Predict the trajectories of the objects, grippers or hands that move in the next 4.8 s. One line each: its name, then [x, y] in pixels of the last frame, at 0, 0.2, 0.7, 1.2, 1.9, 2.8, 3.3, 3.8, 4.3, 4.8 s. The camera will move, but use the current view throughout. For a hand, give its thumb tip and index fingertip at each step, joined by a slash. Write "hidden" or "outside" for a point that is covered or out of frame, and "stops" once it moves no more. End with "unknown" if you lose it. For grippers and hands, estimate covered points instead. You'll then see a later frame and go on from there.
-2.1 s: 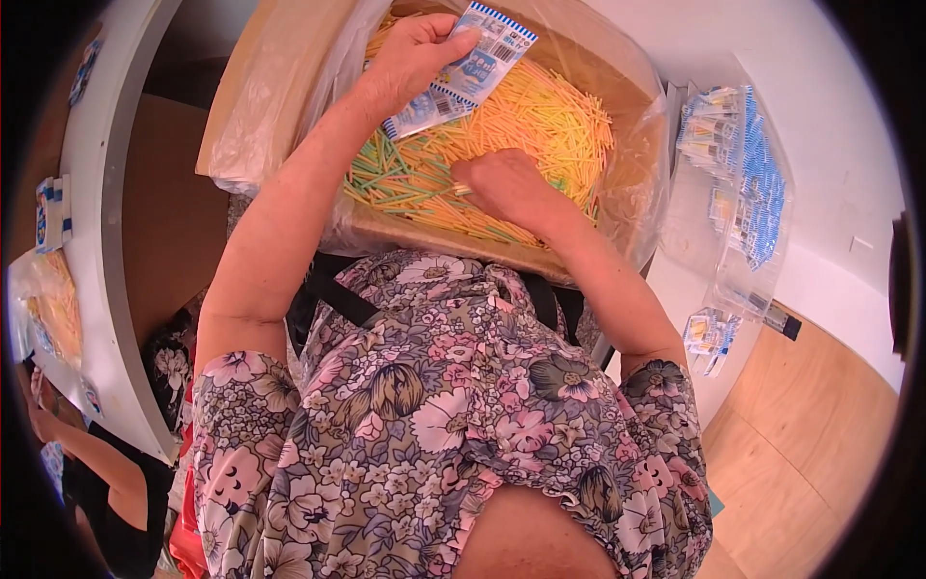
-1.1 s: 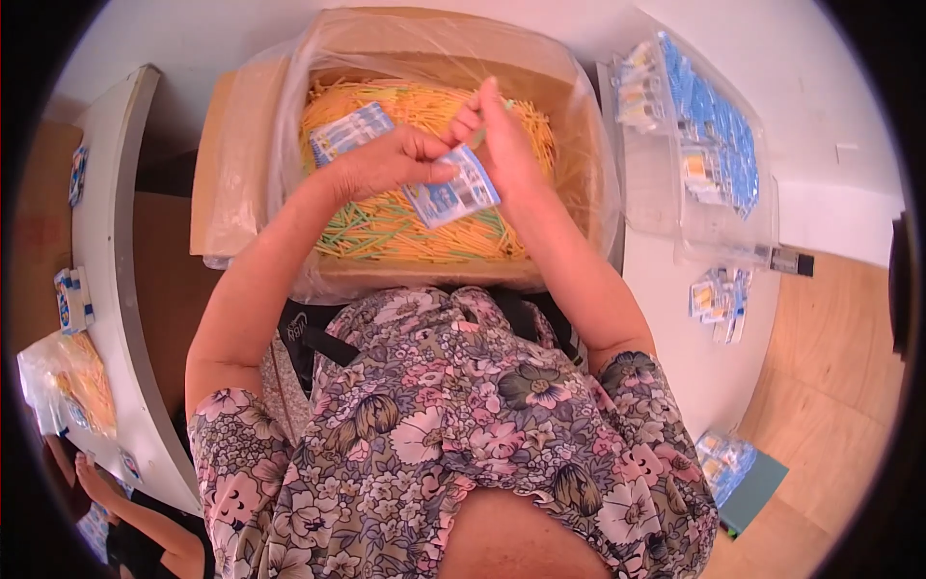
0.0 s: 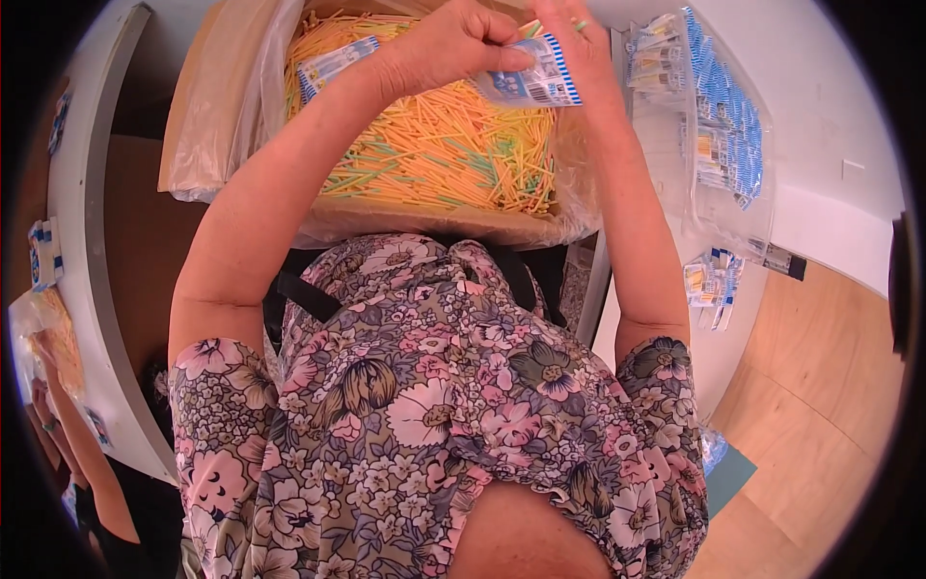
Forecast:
blue and white plastic packet: [530, 75] [505, 89] [483, 100] [497, 108] [500, 111] [504, 71] [475, 37] [476, 42] [482, 63] [494, 76]
bunch of colored sticks: [557, 28] [548, 37] [527, 142] [555, 105] [540, 86] [499, 83] [469, 47] [472, 54] hidden hidden
small bunch of yellow and orange sticks: hidden hidden hidden hidden hidden hidden hidden hidden [597, 61] [526, 44]
left hand: [510, 65]/[509, 69] [506, 75]/[501, 75] [478, 85]/[478, 95] [479, 109]/[485, 104] [488, 104]/[486, 110] [486, 68]/[495, 76] [461, 28]/[472, 34] [462, 30]/[473, 39] [468, 53]/[476, 54] [480, 66]/[491, 70]
right hand: outside/[521, 4] [508, 21]/[525, 24] [521, 122]/[532, 132] [551, 69]/[562, 93] [511, 79]/[530, 86] [531, 46]/[504, 39] [483, 108]/[490, 108] [462, 137]/[474, 135] [588, 60]/[582, 56] [522, 54]/[521, 45]

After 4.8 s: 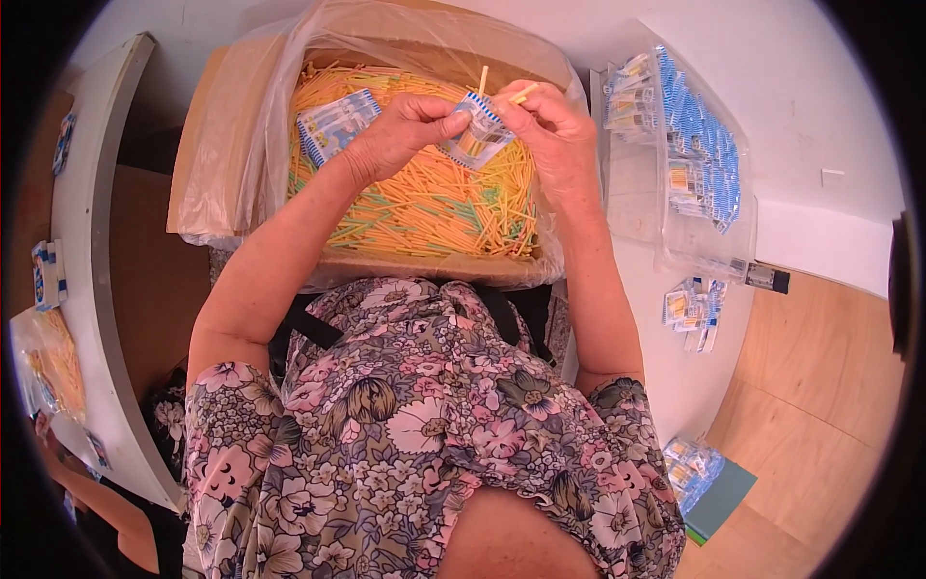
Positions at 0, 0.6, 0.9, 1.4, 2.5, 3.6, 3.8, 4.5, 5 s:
blue and white plastic packet: [479, 132] [479, 144] [480, 152] [530, 192] [703, 325] hidden hidden hidden hidden
blue and white plastic packet: [339, 126] [339, 126] [339, 126] [339, 126] [318, 139] [357, 103] [371, 77] [388, 92] [408, 140]
small bunch of yellow and orange sticks: [506, 101] [496, 108] [528, 130] [584, 174] hidden hidden hidden hidden hidden
left hand: [466, 122]/[477, 124] [466, 134]/[477, 137] [481, 137]/[489, 148] [518, 171]/[522, 181] [327, 133]/[336, 101] [361, 91]/[363, 79] [373, 68]/[379, 78] [397, 87]/[412, 78] [412, 137]/[432, 126]
right hand: [503, 112]/[503, 103] [510, 104]/[508, 86] [515, 136]/[513, 110] [578, 173]/[585, 169] [694, 320]/[710, 319] [397, 90]/[415, 84] [406, 67]/[415, 73] [503, 173]/[504, 165] [500, 136]/[504, 136]

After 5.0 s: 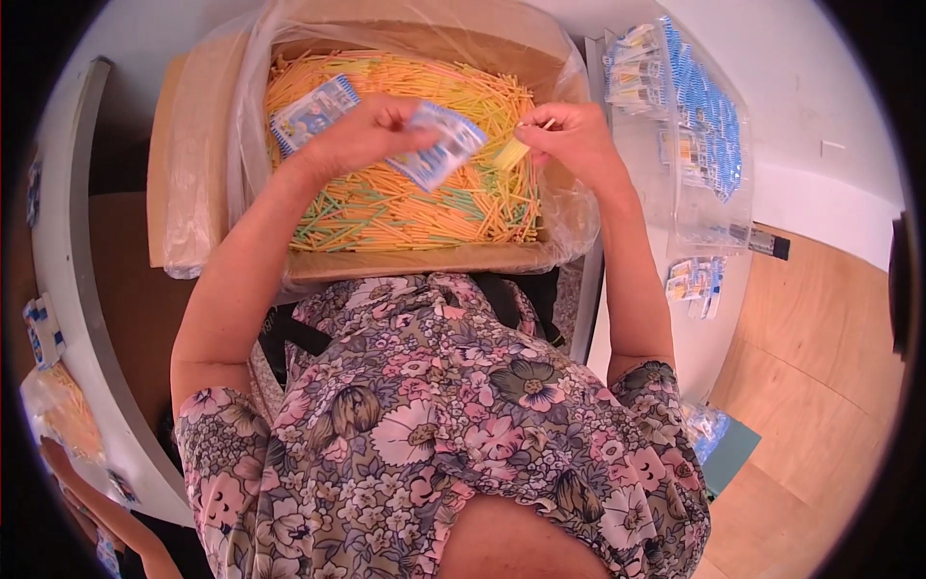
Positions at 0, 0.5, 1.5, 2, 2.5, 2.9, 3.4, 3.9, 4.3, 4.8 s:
blue and white plastic packet: [437, 145] [462, 185] [445, 130] [433, 161] [413, 204] [443, 201] [450, 186] [442, 169] [451, 169] [442, 149]
bunch of yellow and green sticks: [515, 149] [450, 125] [498, 158] [508, 139] [486, 138] [447, 144] [440, 127] [433, 111] [436, 110] [520, 114]
left hand: [438, 141]/[454, 127] [458, 174]/[461, 168] [429, 120]/[435, 129] [421, 149]/[428, 152] [413, 183]/[424, 191] [432, 183]/[439, 178] [431, 169]/[441, 162] [424, 153]/[435, 147] [426, 153]/[433, 147] [430, 145]/[432, 142]
right hand: [520, 135]/[522, 134] [466, 132]/[455, 113] [497, 117]/[512, 130] [508, 91]/[515, 116] [450, 134]/[465, 144] [451, 121]/[454, 126] [456, 144]/[462, 142] [480, 148]/[478, 145] [450, 129]/[452, 112] [483, 106]/[494, 115]

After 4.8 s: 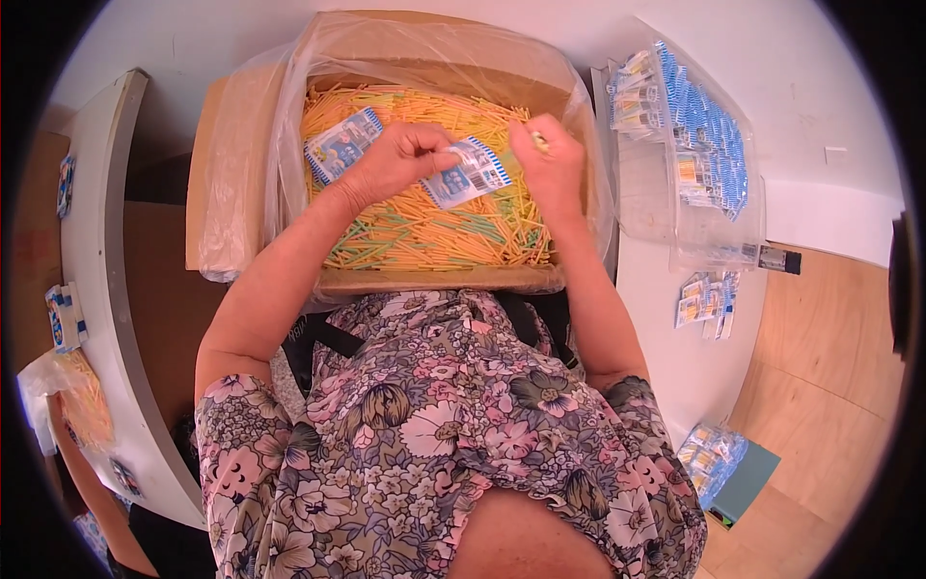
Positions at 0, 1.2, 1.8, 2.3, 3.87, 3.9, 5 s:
blue and white plastic packet: [466, 172] [619, 294] hidden hidden hidden hidden hidden
blue and white plastic packet: [343, 145] [367, 144] [334, 152] [406, 129] [509, 226] [511, 226] [518, 242]
bunch of yellow and green sticks: [538, 140] [615, 300] hidden hidden hidden hidden hidden
bunch of yellow and green sticks: hidden hidden hidden hidden [507, 155] [510, 156] [520, 179]
left hand: [456, 170]/[458, 168] [344, 161]/[352, 141] [314, 144]/[309, 126] [386, 127]/[390, 121] [492, 213]/[496, 205] [492, 214]/[497, 206] [489, 231]/[491, 226]
right hand: [504, 134]/[514, 142] [645, 285]/[655, 277] [625, 261]/[634, 256] [515, 179]/[511, 175] [489, 149]/[495, 153] [487, 149]/[496, 153] [492, 170]/[509, 180]

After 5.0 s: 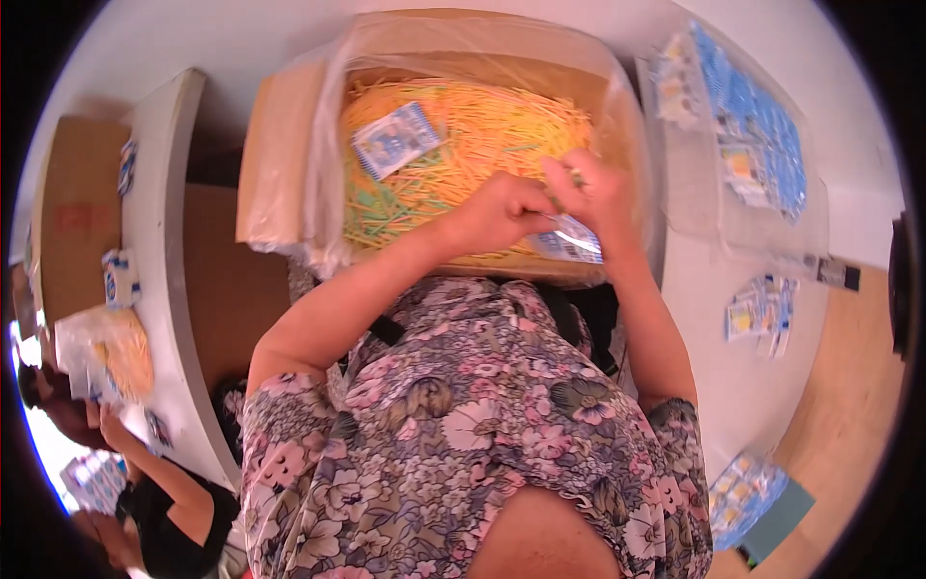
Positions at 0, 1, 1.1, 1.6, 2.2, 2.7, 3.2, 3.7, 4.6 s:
blue and white plastic packet: [569, 240] [516, 194] [518, 204] [523, 206] [532, 204] [537, 200] [752, 318] [772, 317] hidden
blue and white plastic packet: [395, 140] [395, 140] [395, 140] [395, 140] [395, 140] [395, 140] [406, 140] [399, 140] [453, 156]
bunch of yellow and green sticks: [576, 178] [591, 199] [594, 200] [574, 244] [578, 198] [543, 205] [748, 324] hidden hidden
left hand: [546, 231]/[548, 226] [504, 190]/[504, 189] [506, 192]/[507, 189] [519, 196]/[527, 197] [520, 204]/[523, 199] [522, 200]/[529, 197] [403, 136]/[404, 115] [392, 129]/[380, 104] [454, 127]/[450, 131]
right hand: [548, 169]/[565, 179] [580, 164]/[592, 178] [581, 165]/[592, 180] [557, 219]/[569, 228] [566, 164]/[578, 179] [545, 168]/[559, 168] [773, 316]/[779, 306] [769, 303]/[782, 298] [558, 240]/[565, 221]

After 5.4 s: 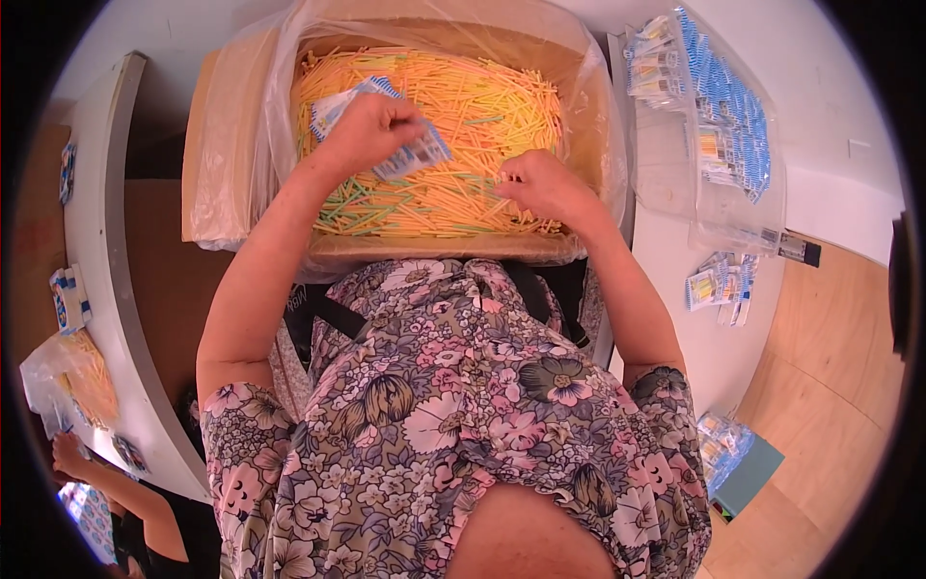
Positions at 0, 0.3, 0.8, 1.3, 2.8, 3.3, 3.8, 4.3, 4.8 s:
blue and white plastic packet: [411, 149] [462, 212] [481, 207] [487, 192] [477, 168] [488, 161] [497, 163] [501, 164] [613, 263]
bunch of yellow and orange sticks: [505, 181] [506, 149] [501, 146] hidden [528, 209] [519, 196] [547, 173] [517, 159] hidden
left hand: [414, 125]/[413, 125] [475, 189]/[474, 190] [491, 186]/[496, 187] [486, 157]/[501, 160] [480, 147]/[474, 165] [479, 148]/[488, 152] [476, 163]/[484, 155] [477, 167]/[480, 169] [371, 121]/[374, 103]
right hand: [500, 188]/[519, 190] [492, 162]/[501, 178] [528, 168]/[523, 167] [483, 185]/[480, 111] [510, 188]/[527, 194] [511, 162]/[514, 172] [536, 135]/[546, 156] [509, 138]/[526, 141] [614, 254]/[625, 241]

